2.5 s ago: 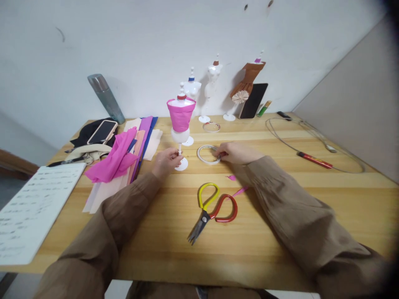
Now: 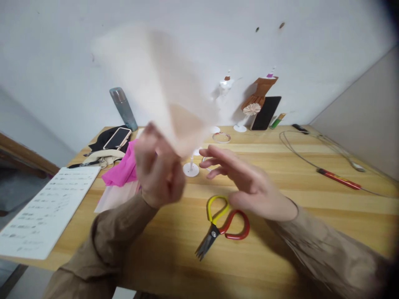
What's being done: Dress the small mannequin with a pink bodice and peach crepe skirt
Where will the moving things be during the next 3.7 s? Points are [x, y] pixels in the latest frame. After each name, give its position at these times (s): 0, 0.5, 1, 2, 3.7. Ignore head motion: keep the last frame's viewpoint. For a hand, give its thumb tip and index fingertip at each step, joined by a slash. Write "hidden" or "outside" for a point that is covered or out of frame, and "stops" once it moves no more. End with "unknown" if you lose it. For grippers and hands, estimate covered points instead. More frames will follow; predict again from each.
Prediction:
peach crepe paper sheet: [163, 87] [235, 169] [227, 192] [182, 167] [214, 194]
scissors with red and yellow handles: [218, 228] [218, 228] [218, 228] [216, 237] [260, 188]
left hand: [176, 164]/[176, 164] [219, 186]/[198, 140] [209, 182]/[212, 164] [176, 145]/[172, 149] [203, 181]/[210, 171]
right hand: [222, 196]/[206, 156] [231, 193]/[246, 205] [226, 186]/[241, 205] [221, 239]/[213, 235] [237, 171]/[239, 168]

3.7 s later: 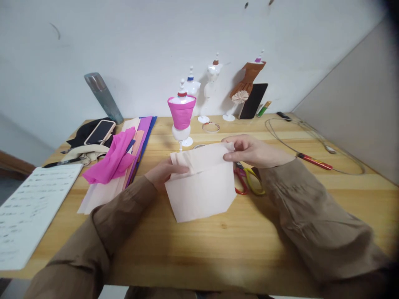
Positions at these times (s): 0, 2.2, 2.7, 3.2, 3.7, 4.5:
peach crepe paper sheet: [201, 184] hidden [203, 234] [191, 230] [193, 233] [226, 203]
right hand: [224, 160]/[226, 157] [248, 156]/[230, 160] [218, 160]/[208, 161] [222, 157]/[212, 158] [195, 208]/[175, 190] [219, 171]/[230, 172]

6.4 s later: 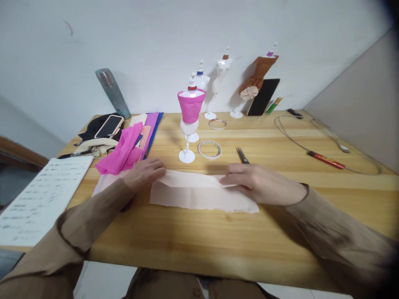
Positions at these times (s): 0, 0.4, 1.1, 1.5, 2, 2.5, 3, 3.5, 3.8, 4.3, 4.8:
peach crepe paper sheet: [203, 192] [197, 200] [208, 199] [209, 186] [207, 123] [201, 134] [213, 149] [192, 150] [192, 146] [194, 152] [194, 147]
left hand: [159, 173]/[162, 179] [169, 204]/[169, 198] [186, 189]/[190, 179] [185, 170]/[184, 173] [155, 217]/[150, 195] [197, 140]/[192, 147] [198, 142]/[205, 139] [183, 130]/[185, 126] [180, 126]/[181, 122] [181, 127]/[182, 126] [181, 127]/[182, 126]

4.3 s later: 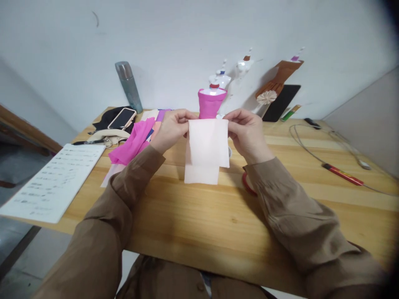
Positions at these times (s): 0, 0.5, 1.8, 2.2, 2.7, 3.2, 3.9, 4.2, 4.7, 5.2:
peach crepe paper sheet: [206, 149] [207, 145] [209, 195] stops
left hand: [197, 124]/[198, 123] [197, 124]/[198, 123] [204, 167]/[200, 165] [204, 165]/[202, 160] [201, 155]/[202, 162] [204, 162]/[201, 167] [205, 162]/[200, 168] [205, 161]/[198, 168] [211, 169]/[207, 169] [213, 173]/[212, 172]
right hand: [220, 123]/[226, 121] [222, 124]/[226, 122] [218, 167]/[222, 164] [219, 165]/[222, 163] [219, 164]/[224, 163] [220, 160]/[217, 168] [214, 163]/[216, 170] [216, 162]/[217, 168] [216, 164]/[216, 166] [216, 162]/[217, 165]

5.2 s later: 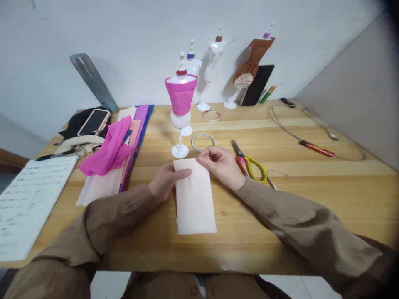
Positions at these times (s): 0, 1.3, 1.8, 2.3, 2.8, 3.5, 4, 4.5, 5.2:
peach crepe paper sheet: [195, 196] [188, 194] [188, 196] [189, 196] [189, 195] [187, 192] [188, 191] [190, 194] [192, 196]
scissors with red and yellow handles: [244, 159] [246, 137] [243, 158] [239, 159] [235, 159] [230, 160] [230, 161] [227, 165] [227, 165]
left hand: [194, 171]/[196, 169] [193, 171]/[195, 169] [189, 169]/[191, 169] [190, 169]/[191, 169] [190, 169]/[192, 168] [187, 166]/[189, 165] [188, 167]/[188, 167] [192, 168]/[190, 170] [195, 172]/[192, 173]
right hand: [197, 158]/[199, 161] [245, 149]/[242, 129] [239, 166]/[230, 150] [240, 163]/[225, 150] [239, 163]/[222, 151] [236, 164]/[220, 153] [232, 166]/[218, 154] [229, 168]/[215, 157] [228, 167]/[219, 156]

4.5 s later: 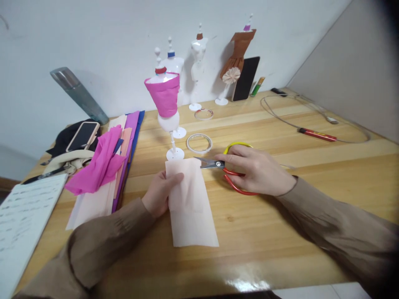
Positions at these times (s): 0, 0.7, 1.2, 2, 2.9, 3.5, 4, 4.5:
peach crepe paper sheet: [190, 203] [192, 204] [191, 206] [190, 207] [189, 208] [188, 210] [190, 213] [190, 212]
left hand: [188, 174]/[187, 176] [191, 178]/[190, 178] [192, 179]/[189, 180] [187, 171]/[190, 178] [193, 182]/[191, 180] [193, 182]/[193, 179] stops
right hand: [229, 169]/[213, 158] [227, 168]/[216, 156] [226, 169]/[218, 159] [227, 170]/[218, 161] [225, 170]/[218, 163] stops

